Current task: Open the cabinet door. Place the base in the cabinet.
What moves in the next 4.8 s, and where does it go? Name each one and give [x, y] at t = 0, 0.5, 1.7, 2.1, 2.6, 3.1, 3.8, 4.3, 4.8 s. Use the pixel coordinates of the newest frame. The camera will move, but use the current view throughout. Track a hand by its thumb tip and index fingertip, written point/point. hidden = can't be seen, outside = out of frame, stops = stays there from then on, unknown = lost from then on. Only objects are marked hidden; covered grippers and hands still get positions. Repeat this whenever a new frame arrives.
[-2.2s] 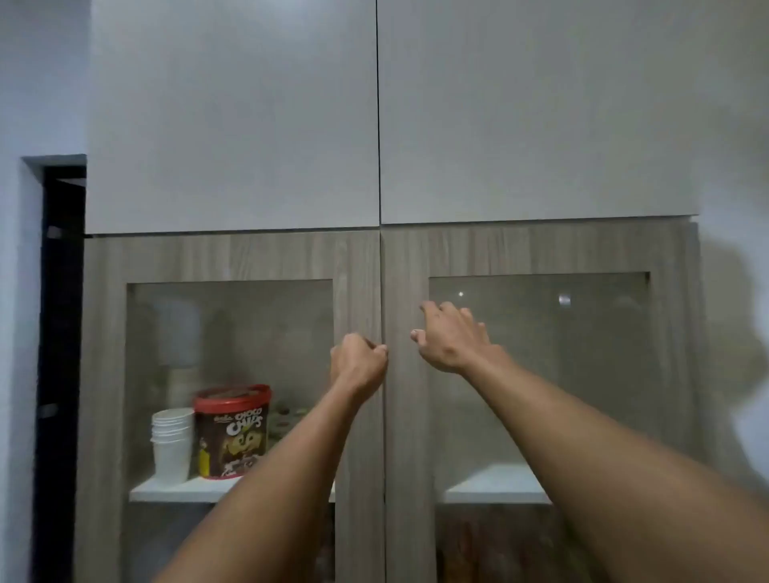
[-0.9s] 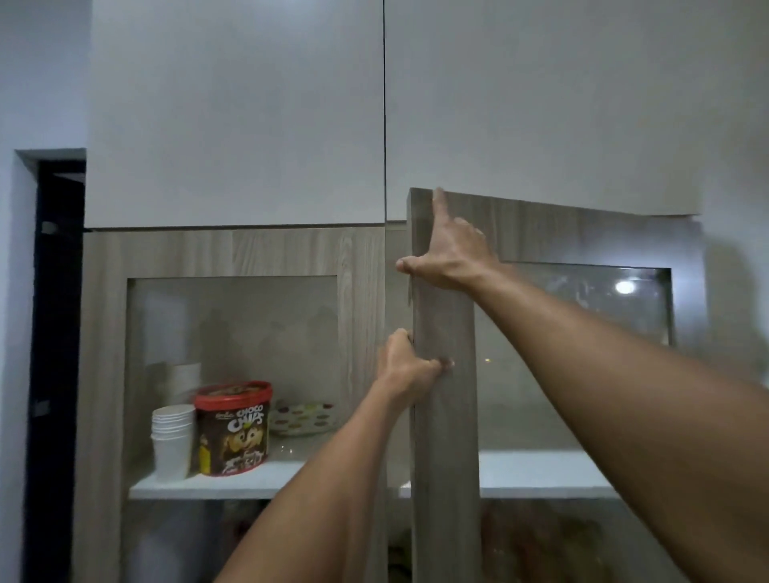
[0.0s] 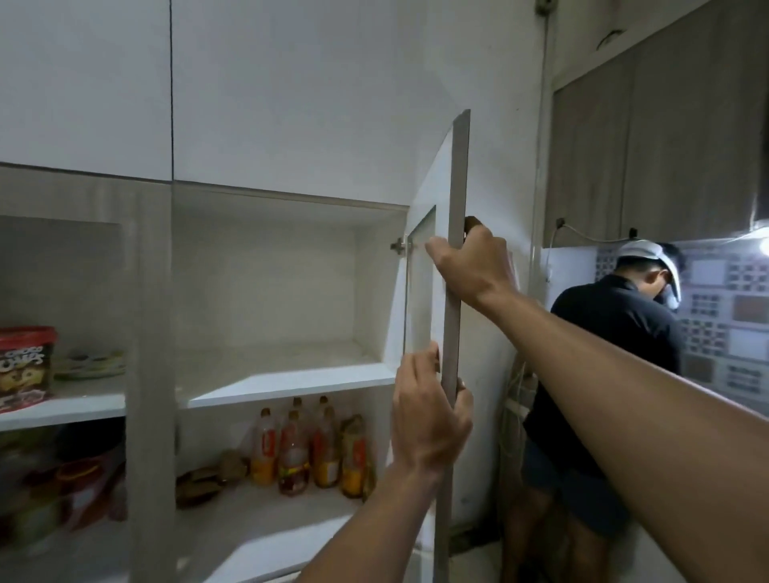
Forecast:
wood-framed glass cabinet door: [430, 349] [485, 378] [465, 366] stops
left hand: [466, 385]/[441, 348] [670, 406]/[606, 354] [301, 387]/[266, 350] outside outside outside outside outside outside
right hand: [432, 239]/[444, 256] [641, 283]/[641, 285] [335, 348]/[341, 334] outside/[12, 433] outside outside outside outside outside

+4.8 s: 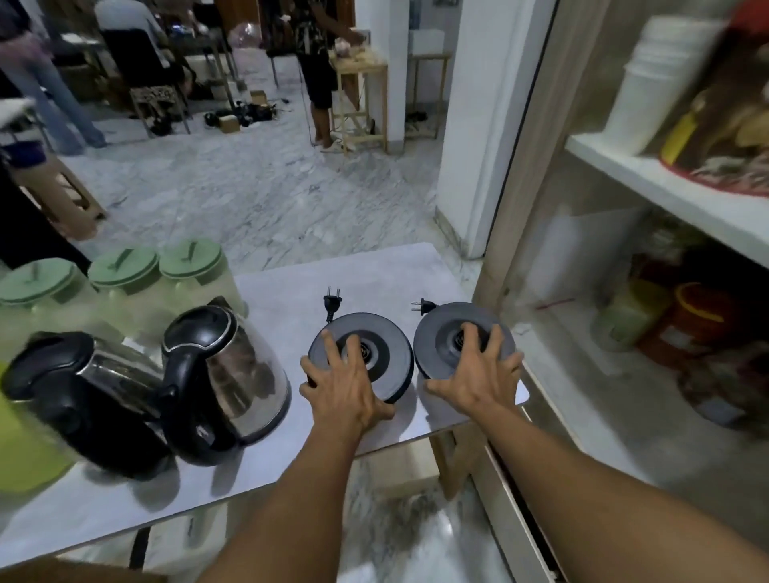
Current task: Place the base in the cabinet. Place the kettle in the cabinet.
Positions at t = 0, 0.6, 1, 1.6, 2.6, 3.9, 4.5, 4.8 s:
round black kettle base: [362, 356] [597, 338] hidden hidden hidden hidden hidden hidden
round black kettle base: [464, 343] outside hidden hidden hidden hidden hidden hidden
steel kettle with black handle: [223, 382] [223, 382] [223, 382] [223, 382] [223, 382] [223, 382] [208, 377] [232, 375]
left hand: [395, 405]/[356, 341] [607, 477]/[616, 285] unknown
right hand: [425, 380]/[462, 327] [768, 555]/outside unknown

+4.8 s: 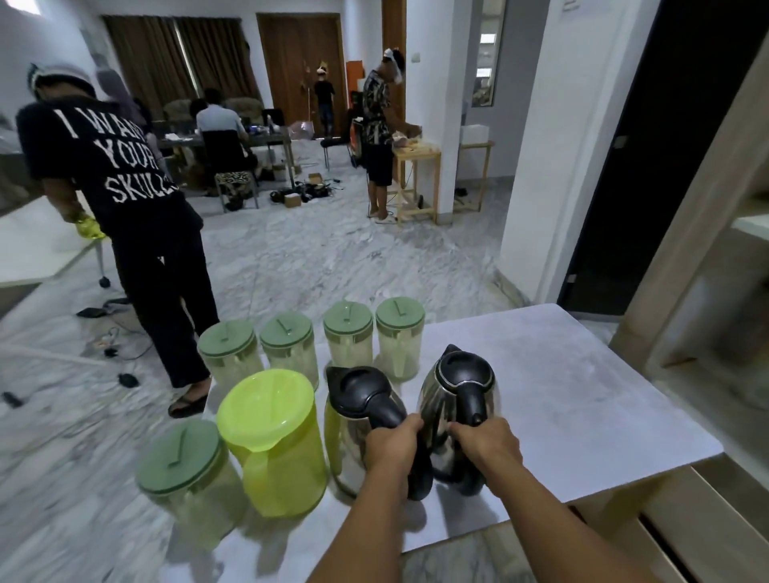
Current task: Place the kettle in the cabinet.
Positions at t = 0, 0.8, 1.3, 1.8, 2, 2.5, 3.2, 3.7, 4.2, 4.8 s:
steel kettle with black handle: [370, 433] [739, 517] hidden hidden hidden hidden hidden hidden hidden hidden
steel kettle with black handle: [459, 416] outside hidden hidden hidden hidden hidden hidden hidden hidden
left hand: [428, 422]/[421, 437] outside/[758, 391] unknown
right hand: [446, 426]/[470, 432] outside unknown

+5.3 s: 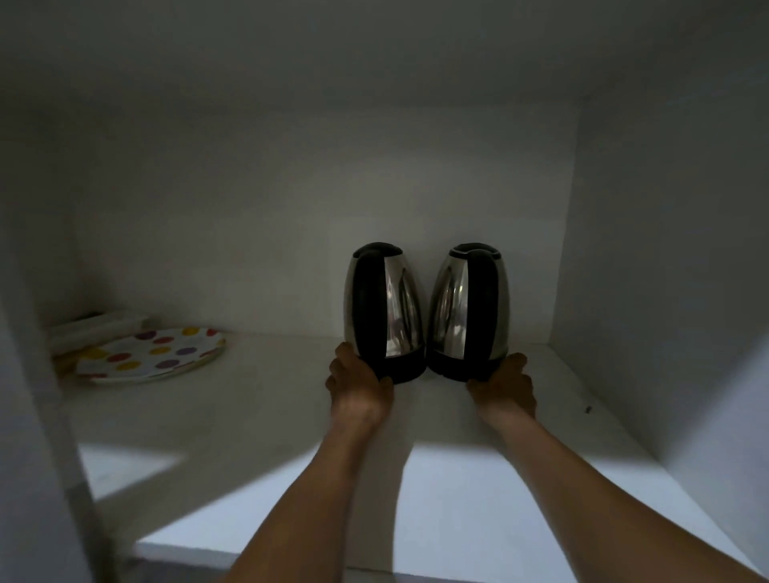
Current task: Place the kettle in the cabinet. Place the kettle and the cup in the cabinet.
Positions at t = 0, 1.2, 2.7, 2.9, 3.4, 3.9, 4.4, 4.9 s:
lime-green plastic pitcher: hidden hidden hidden hidden hidden [333, 444] [300, 338] [307, 300]
translucent jug with green lid: hidden hidden hidden hidden hidden [146, 411] [215, 357] [239, 314]

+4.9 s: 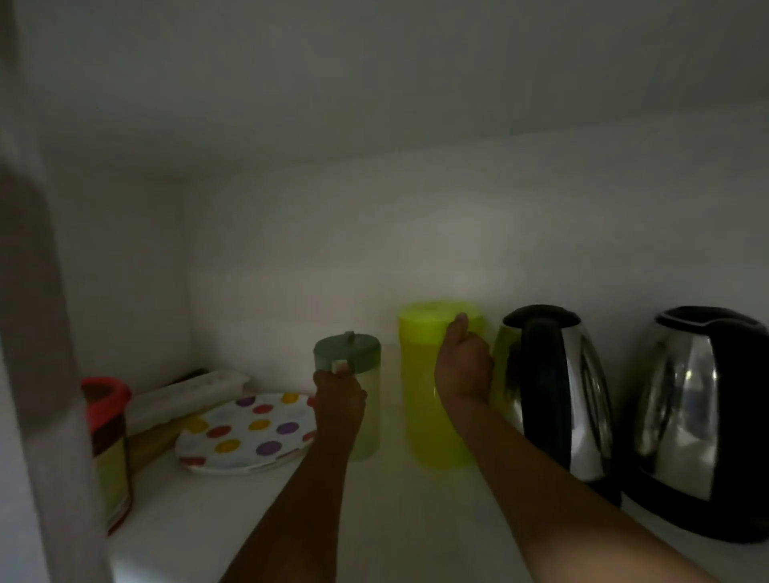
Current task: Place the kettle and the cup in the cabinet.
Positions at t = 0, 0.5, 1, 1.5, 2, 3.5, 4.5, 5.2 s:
left hand: [339, 363]/[341, 376] [351, 360]/[330, 388] [371, 408]/[348, 405] unknown
right hand: [464, 315]/[449, 345] [462, 327]/[489, 351] [501, 377]/[530, 398] unknown

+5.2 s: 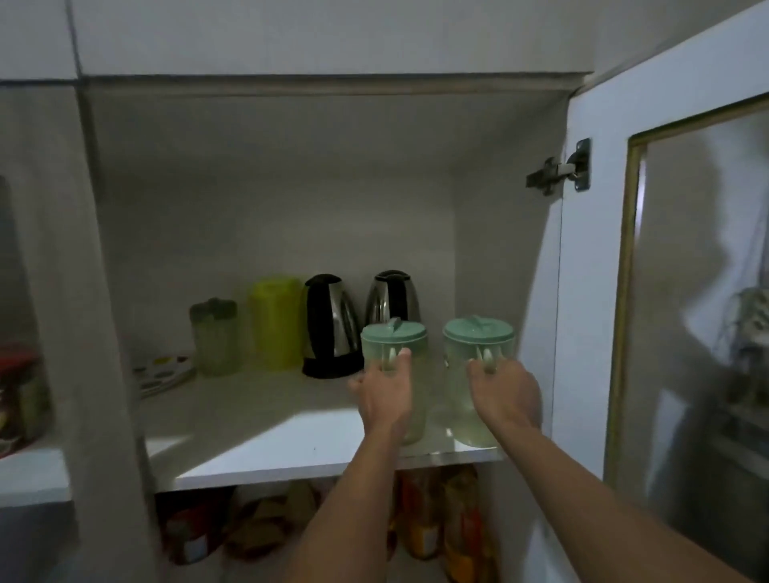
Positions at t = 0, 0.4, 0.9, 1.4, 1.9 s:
translucent jug with green lid: [395, 380] [418, 333] [412, 332] [388, 338] [388, 333]
translucent jug with green lid: [479, 380] [464, 340] [457, 336] [452, 341] [447, 337]
left hand: [405, 346]/[393, 360] [418, 313]/[414, 326] [418, 311]/[410, 322] [396, 323]/[390, 336] [396, 315]/[383, 331]
right hand: [480, 358]/[484, 377] [462, 324]/[469, 338] [456, 319]/[464, 334] [448, 325]/[456, 338] [437, 331]/[458, 331]

